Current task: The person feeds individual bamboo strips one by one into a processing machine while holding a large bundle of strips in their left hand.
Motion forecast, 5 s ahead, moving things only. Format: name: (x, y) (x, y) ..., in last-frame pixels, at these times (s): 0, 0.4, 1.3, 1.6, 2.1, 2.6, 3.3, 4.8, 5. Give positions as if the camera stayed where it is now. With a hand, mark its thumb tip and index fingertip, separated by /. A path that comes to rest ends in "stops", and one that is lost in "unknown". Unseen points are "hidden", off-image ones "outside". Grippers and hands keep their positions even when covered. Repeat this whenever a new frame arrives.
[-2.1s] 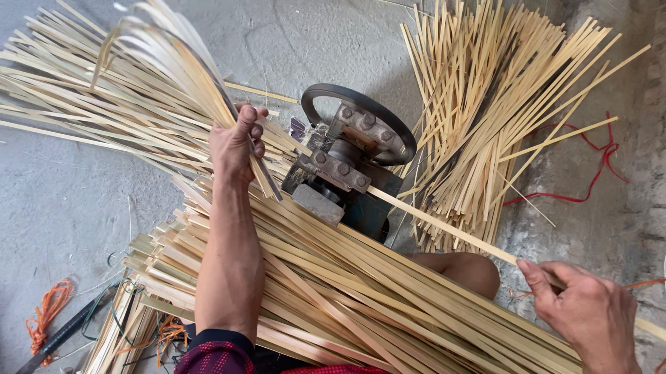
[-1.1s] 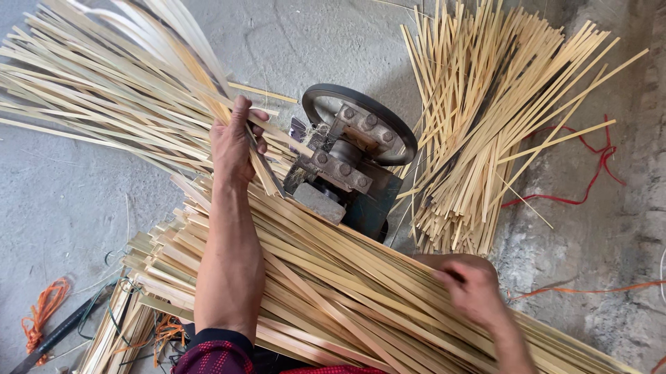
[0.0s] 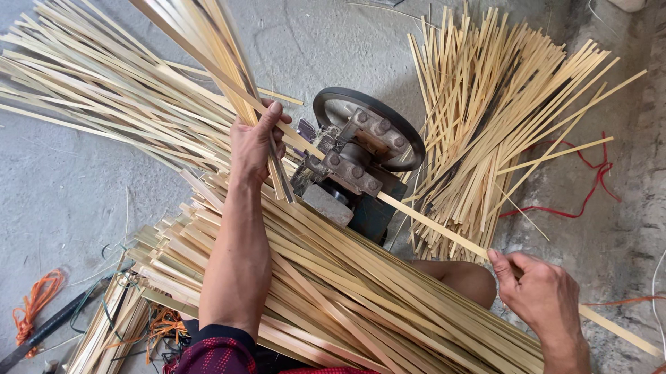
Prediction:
bundle of thin bamboo strips: (227, 75) (234, 76) (230, 72) (205, 80) (210, 81) (230, 78) (225, 72) stops
pale bamboo strip: (406, 211) (278, 125) (209, 71) hidden hidden hidden hidden hidden hidden
pale bamboo strip: hidden hidden (431, 286) (493, 300) (517, 277) (383, 198) (224, 89) hidden hidden
pale bamboo strip: hidden hidden hidden hidden hidden hidden (459, 283) (239, 104) (205, 87)
left hand: (278, 105)/(276, 106) (280, 105)/(279, 105) (267, 98)/(270, 102) (235, 94)/(251, 97) (248, 98)/(255, 106) (273, 103)/(275, 107) (259, 95)/(266, 104) (266, 101)/(269, 104) (264, 99)/(266, 100)
right hand: (492, 255)/(504, 266) (435, 260)/(439, 255) (421, 284)/(422, 275) (521, 315)/(523, 304) (522, 287)/(541, 289) (500, 258)/(516, 275) (456, 283)/(459, 282) (422, 269)/(421, 259) (402, 274)/(403, 269)

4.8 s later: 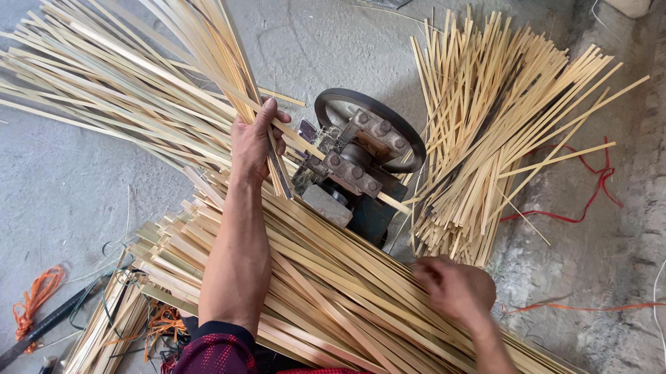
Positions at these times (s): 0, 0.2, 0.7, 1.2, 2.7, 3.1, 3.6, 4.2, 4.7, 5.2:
bundle of thin bamboo strips: (231, 75) (230, 73) (229, 72) (187, 72) (241, 73) (243, 74) (187, 70) (222, 74) (247, 80) (221, 73)
pale bamboo strip: (245, 104) (211, 86) (182, 75) hidden hidden hidden hidden hidden hidden hidden
pale bamboo strip: hidden hidden (447, 308) (523, 287) (220, 78) (203, 56) hidden hidden hidden hidden
dark-stained bamboo strip: hidden hidden hidden hidden hidden (425, 293) (531, 299) (471, 249) (255, 105) (226, 84)
dark-stained bamboo strip: hidden hidden hidden hidden hidden hidden (394, 300) (394, 300) (394, 300) (436, 306)
left hand: (272, 101)/(275, 104) (270, 99)/(272, 100) (269, 99)/(273, 102) (216, 92)/(239, 95) (280, 104)/(281, 102) (281, 103)/(281, 100) (230, 88)/(246, 94) (272, 98)/(260, 88) (284, 103)/(278, 95) (254, 90)/(259, 91)
right hand: (423, 272)/(423, 262) (403, 277)/(405, 272) (446, 315)/(454, 303) (583, 308)/(591, 323) (404, 262)/(404, 253) (416, 292)/(419, 281) (561, 318)/(569, 318) (513, 270)/(531, 277) (446, 264)/(464, 253) (431, 310)/(434, 302)

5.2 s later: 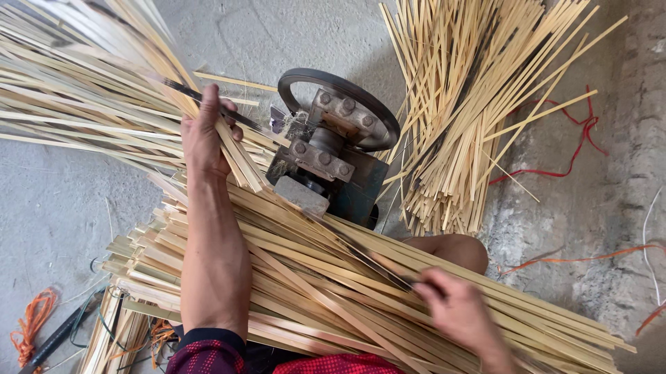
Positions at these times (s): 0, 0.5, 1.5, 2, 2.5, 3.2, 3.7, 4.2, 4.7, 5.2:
bundle of thin bamboo strips: (169, 75) (146, 83) (192, 74) (179, 73) (137, 89) (184, 78) (190, 79) (184, 73) (157, 87) (145, 90)
dark-stained bamboo strip: (416, 286) (510, 251) (245, 131) (155, 83) hidden hidden hidden hidden hidden hidden
dark-stained bamboo strip: (410, 290) (410, 290) (410, 290) (416, 278) (502, 268) (484, 237) (353, 185) (164, 91) hidden hidden
pale bamboo strip: hidden hidden hidden hidden hidden hidden hidden hidden (421, 251) (494, 280)
left hand: (207, 89)/(214, 89) (184, 89)/(201, 92) (241, 100)/(235, 90) (227, 95)/(226, 94) (175, 89)/(190, 95) (233, 101)/(224, 88) (239, 103)/(235, 91) (234, 102)/(230, 90) (197, 91)/(211, 98) (186, 92)/(195, 89)
right hand: (422, 287)/(425, 279) (562, 259)/(563, 259) (467, 224)/(479, 230) (414, 275)/(415, 269) (554, 281)/(560, 274) (543, 266)/(557, 266) (489, 234)/(503, 236) (393, 267)/(397, 258) (399, 250)/(400, 240) (507, 284)/(515, 285)

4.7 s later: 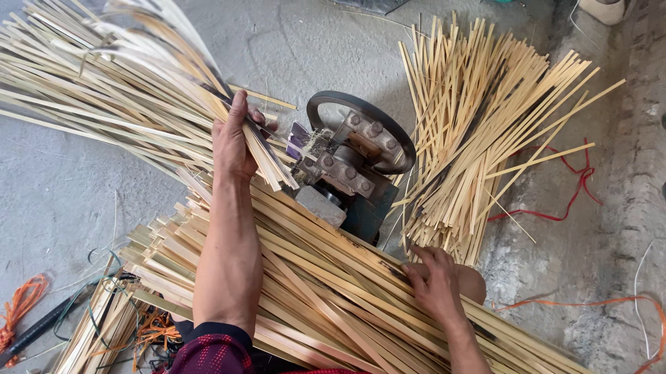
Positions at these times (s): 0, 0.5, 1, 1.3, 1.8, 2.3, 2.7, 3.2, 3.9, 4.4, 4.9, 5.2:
bundle of thin bamboo strips: (203, 85) (191, 87) (216, 84) (232, 83) (234, 78) (225, 77) (192, 80) (220, 79) (231, 76) (193, 77) (220, 81) (234, 79)
pale bamboo strip: (427, 272) (496, 309) (510, 277) (429, 226) (274, 124) (199, 74) hidden hidden hidden hidden hidden hidden
pale bamboo strip: hidden hidden hidden hidden hidden (462, 291) (517, 282) (451, 239) (220, 84) hidden hidden hidden
dark-stained bamboo strip: (433, 301) (433, 301) (433, 301) (433, 301) (433, 301) (433, 301) (433, 301) (433, 301) (426, 283) (526, 296) (490, 254) (420, 215)
left hand: (239, 93)/(249, 101) (228, 94)/(235, 91) (250, 100)/(254, 104) (279, 115)/(274, 113) (275, 108)/(274, 105) (259, 99)/(264, 106) (230, 91)/(241, 103) (272, 109)/(262, 100) (269, 100)/(265, 95) (220, 86)/(235, 92) (259, 105)/(252, 95) (283, 115)/(267, 99)
right hand: (405, 269)/(407, 259) (509, 315)/(517, 317) (557, 305)/(558, 298) (528, 272)/(543, 287) (452, 266)/(466, 251) (457, 288)/(460, 288) (565, 306)/(570, 310) (508, 269)/(520, 272) (397, 281)/(401, 274) (530, 311)/(535, 300) (480, 265)/(497, 259) (478, 259)/(495, 265)

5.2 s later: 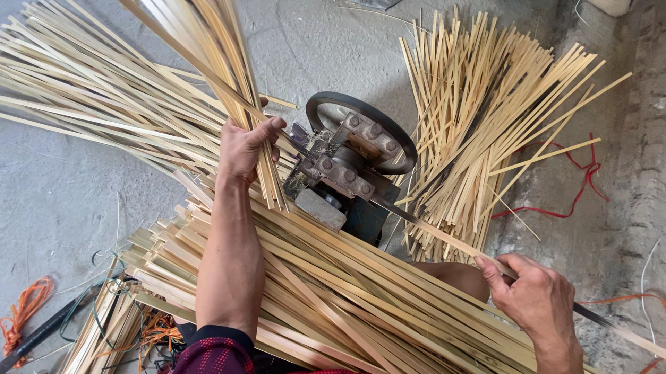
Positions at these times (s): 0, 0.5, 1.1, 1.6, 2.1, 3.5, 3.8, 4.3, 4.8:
bundle of thin bamboo strips: (231, 83) (230, 83) (186, 33) (454, 96) (663, 146) hidden hidden hidden hidden
dark-stained bamboo strip: (416, 221) (194, 70) hidden hidden hidden hidden hidden hidden hidden
pale bamboo strip: hidden hidden hidden hidden hidden hidden (451, 303) (543, 296) (490, 258)
left hand: (281, 118)/(265, 102) (275, 117)/(266, 102) (214, 29)/(227, 37) unknown
right hand: (480, 260)/(497, 266) (431, 273)/(439, 267) (417, 313)/(423, 306) (419, 313)/(426, 303) (425, 320)/(431, 310) (407, 289)/(410, 280) (420, 298)/(423, 289) (565, 321)/(567, 311) (517, 277)/(530, 278)

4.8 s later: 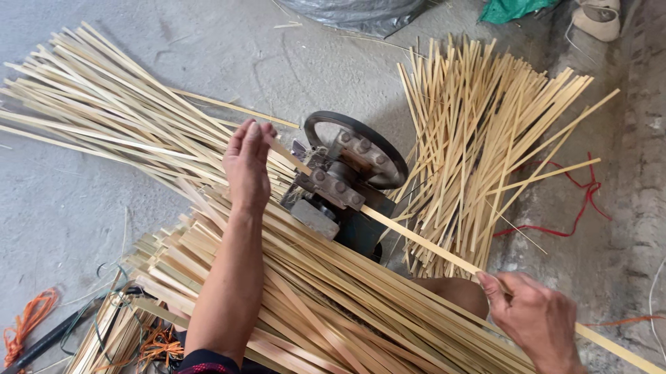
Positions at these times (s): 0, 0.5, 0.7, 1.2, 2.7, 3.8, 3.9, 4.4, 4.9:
pale bamboo strip: (458, 262) (297, 166) (243, 123) (156, 111) (215, 80) (197, 85) (202, 82) (222, 88) (210, 89)
pale bamboo strip: hidden hidden hidden (455, 293) (227, 117) (193, 94) (200, 90) (223, 98) (205, 96)
pale bamboo strip: hidden hidden hidden hidden hidden (463, 263) (426, 245) (270, 145) (180, 93)
left hand: (243, 127)/(245, 120) (262, 132)/(272, 125) (262, 132)/(272, 123) (226, 130)/(235, 119) (255, 129)/(269, 129) (260, 127)/(263, 133) (262, 127)/(266, 135) (258, 130)/(273, 132) (248, 127)/(261, 129)
right hand: (483, 280)/(497, 282) (480, 271)/(494, 285) (429, 274)/(434, 267) (468, 299)/(468, 293) (417, 279)/(418, 268) (474, 271)/(489, 276) (470, 263)/(489, 281) (457, 271)/(469, 279) (466, 309)/(467, 305)

